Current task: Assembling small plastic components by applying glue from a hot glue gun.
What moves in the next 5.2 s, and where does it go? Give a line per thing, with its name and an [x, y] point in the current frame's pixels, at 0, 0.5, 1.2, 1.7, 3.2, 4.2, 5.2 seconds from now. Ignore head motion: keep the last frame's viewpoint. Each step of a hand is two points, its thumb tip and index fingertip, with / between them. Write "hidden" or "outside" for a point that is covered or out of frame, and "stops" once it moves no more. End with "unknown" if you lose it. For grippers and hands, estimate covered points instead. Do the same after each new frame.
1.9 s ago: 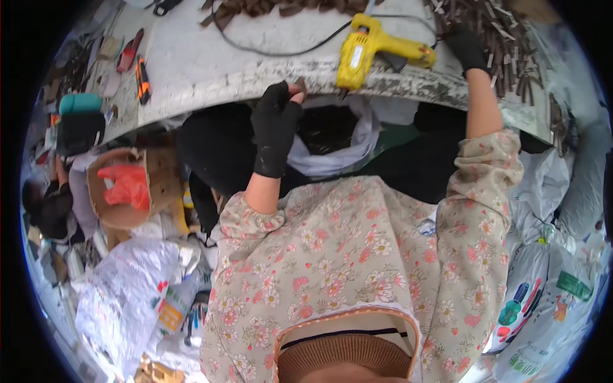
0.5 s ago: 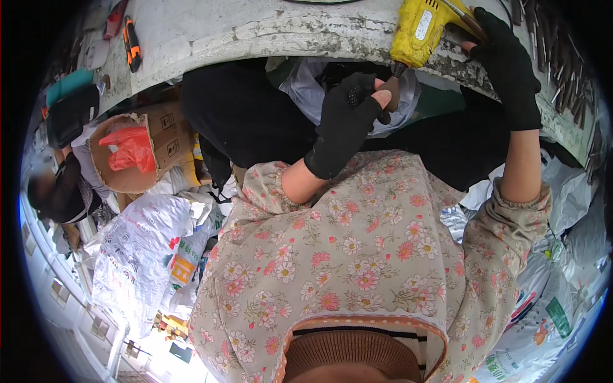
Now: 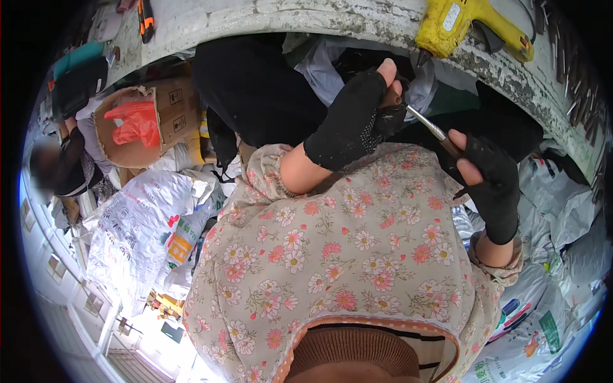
brown cone-shaped tip: [393, 96] [395, 120] hidden hidden hidden hidden hidden
brown handle with metal ferrule: [443, 139] [428, 145] hidden hidden hidden hidden hidden
brown cone-shaped tip: hidden hidden hidden hidden [407, 85] [390, 83] [384, 117]
brown handle with metal ferrule: hidden hidden hidden hidden [510, 29] [448, 105] [409, 129]
left hand: [384, 62]/[394, 92] [392, 88]/[395, 107] [378, 95]/[376, 82] outside [399, 83]/[401, 78] [370, 49]/[388, 71] [383, 114]/[387, 103]
right hand: [458, 162]/[452, 135] [453, 173]/[444, 145] [365, 82]/[362, 71] [386, 107]/[376, 95] [498, 39]/[515, 15] [463, 135]/[461, 98] [415, 145]/[409, 122]

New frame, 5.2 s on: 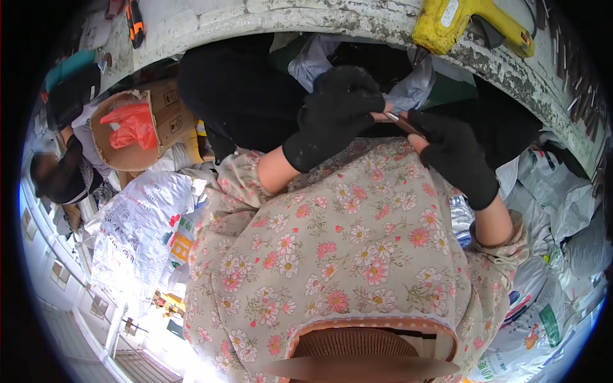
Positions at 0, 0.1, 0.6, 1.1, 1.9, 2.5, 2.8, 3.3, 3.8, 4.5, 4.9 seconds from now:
brown handle with metal ferrule: [405, 125] [390, 105] hidden hidden hidden hidden hidden hidden hidden hidden hidden
brown cone-shaped tip: hidden hidden hidden outside [406, 81] [410, 76] [405, 82] [389, 85] [390, 107] hidden hidden
brown handle with metal ferrule: hidden hidden hidden hidden [559, 36] [499, 20] [497, 22] [438, 126] [426, 131] hidden hidden
left hand: [379, 111]/[383, 100] [361, 97]/[364, 89] [354, 27]/[359, 8] outside [400, 86]/[400, 75] [409, 75]/[406, 67] [399, 70]/[401, 73] [378, 49]/[387, 77] [398, 75]/[399, 92] [382, 74]/[377, 60] outside
right hand: [412, 141]/[405, 118] [398, 116]/[394, 95] [360, 82]/[357, 69] [508, 71]/[497, 55] unknown

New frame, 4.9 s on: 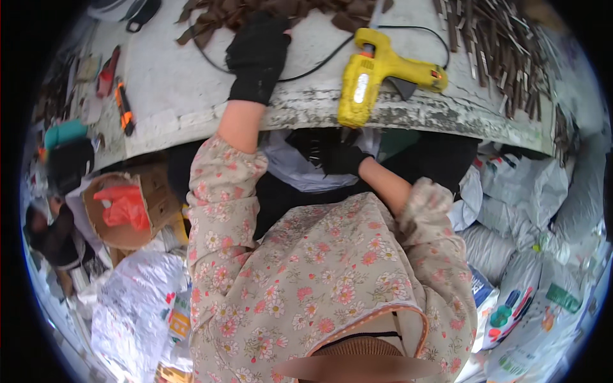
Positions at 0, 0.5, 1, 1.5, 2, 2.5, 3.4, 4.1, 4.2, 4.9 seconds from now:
brown cone-shaped tip: hidden [312, 127] [345, 152] [346, 148] [323, 154] [325, 175] hidden hidden hidden hidden
brown handle with metal ferrule: hidden hidden [447, 53] [416, 69] [375, 158] [373, 193] [323, 157] hidden hidden hidden
brown cone-shaped tip: hidden hidden hidden hidden hidden hidden hidden hidden [298, 39] [319, 139]
left hand: [287, 33]/[285, 20] [303, 130]/[303, 117] [334, 155]/[339, 146] [336, 150]/[341, 143] [306, 137]/[322, 145] [320, 146]/[328, 155] [308, 167]/[304, 162] [293, 33]/[292, 13] [299, 53]/[299, 32] [321, 151]/[314, 134]
right hand: [318, 165]/[317, 155] [447, 26]/[451, 16] [432, 72]/[435, 47] [409, 86]/[417, 51] [389, 173]/[381, 147] [390, 205]/[371, 184] [329, 159]/[320, 147] [389, 171]/[382, 165] [441, 105]/[434, 93] [503, 71]/[509, 65]

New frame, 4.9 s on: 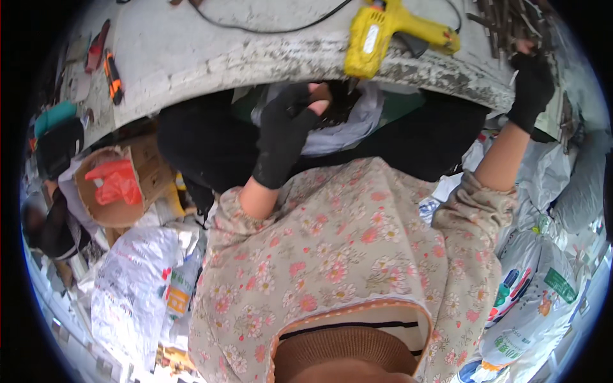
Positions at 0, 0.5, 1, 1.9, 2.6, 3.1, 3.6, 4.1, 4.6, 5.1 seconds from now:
brown cone-shaped tip: [322, 94] [347, 108] [350, 104] [332, 120] [314, 126] hidden hidden hidden hidden hidden
brown handle with metal ferrule: hidden [473, 12] [422, 26] [386, 139] [341, 130] hidden hidden hidden hidden hidden
brown cone-shaped tip: hidden hidden hidden hidden hidden hidden outside [316, 35] [305, 53] [347, 108]
brown handle with metal ferrule: hidden hidden hidden hidden hidden hidden hidden hidden [478, 36] [424, 27]
left hand: [324, 106]/[317, 89] [344, 110]/[342, 100] [346, 106]/[346, 98] [321, 92]/[332, 112] [313, 129]/[312, 120] [302, 68]/[296, 51] outside [304, 36]/[313, 12] [301, 57]/[301, 38] [339, 110]/[343, 104]
right hand: [515, 46]/[521, 42] [450, 27]/[458, 7] [420, 45]/[425, 14] [408, 156]/[391, 131] [348, 141]/[337, 122] [314, 115]/[312, 101] [438, 91]/[429, 82] [483, 46]/[490, 41] [460, 53]/[462, 37] [412, 49]/[431, 16]

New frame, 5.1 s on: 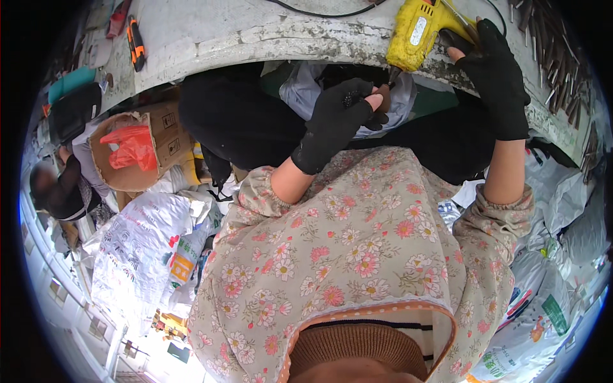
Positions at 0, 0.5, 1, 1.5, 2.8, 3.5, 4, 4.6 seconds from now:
brown cone-shaped tip: [383, 98] [387, 95] [364, 100] [368, 123] hidden hidden hidden hidden
brown handle with metal ferrule: [470, 29] [466, 29] [413, 132] [412, 146] hidden hidden hidden hidden
brown cone-shaped tip: hidden hidden hidden hidden outside [355, 69] [382, 99] [387, 93]
brown handle with metal ferrule: hidden hidden hidden hidden hidden hidden [522, 40] [471, 31]
left hand: [375, 98]/[379, 93] [379, 96]/[381, 89] [348, 71]/[360, 89] [365, 89]/[369, 106] [377, 25]/[377, 4] [351, 77]/[349, 64] [376, 103]/[376, 93] [380, 95]/[381, 89]
right hand: [456, 48]/[478, 18] [462, 45]/[474, 16] [429, 153]/[421, 125] [439, 162]/[422, 136] [346, 99]/[344, 86] [513, 10]/[520, 14] [501, 48]/[520, 34] [462, 49]/[475, 17]

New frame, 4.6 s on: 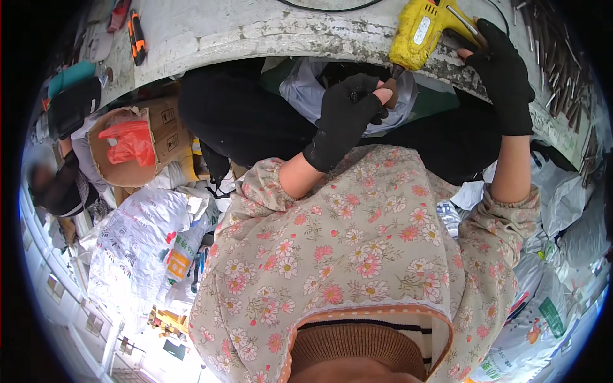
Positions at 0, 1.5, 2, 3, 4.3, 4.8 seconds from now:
brown cone-shaped tip: [390, 92] [367, 124] hidden hidden hidden hidden
brown handle with metal ferrule: [475, 33] [392, 132] hidden hidden hidden hidden
brown cone-shaped tip: outside outside outside [371, 83] [369, 95] [367, 108]
brown handle with metal ferrule: hidden hidden hidden hidden [442, 86] [408, 133]
left hand: [383, 93]/[384, 88] [372, 128]/[370, 115] outside [368, 94]/[359, 65] [355, 70]/[368, 82] [365, 72]/[372, 93]
right hand: [465, 50]/[479, 19] [396, 143]/[390, 119] [348, 95]/[344, 83] unknown

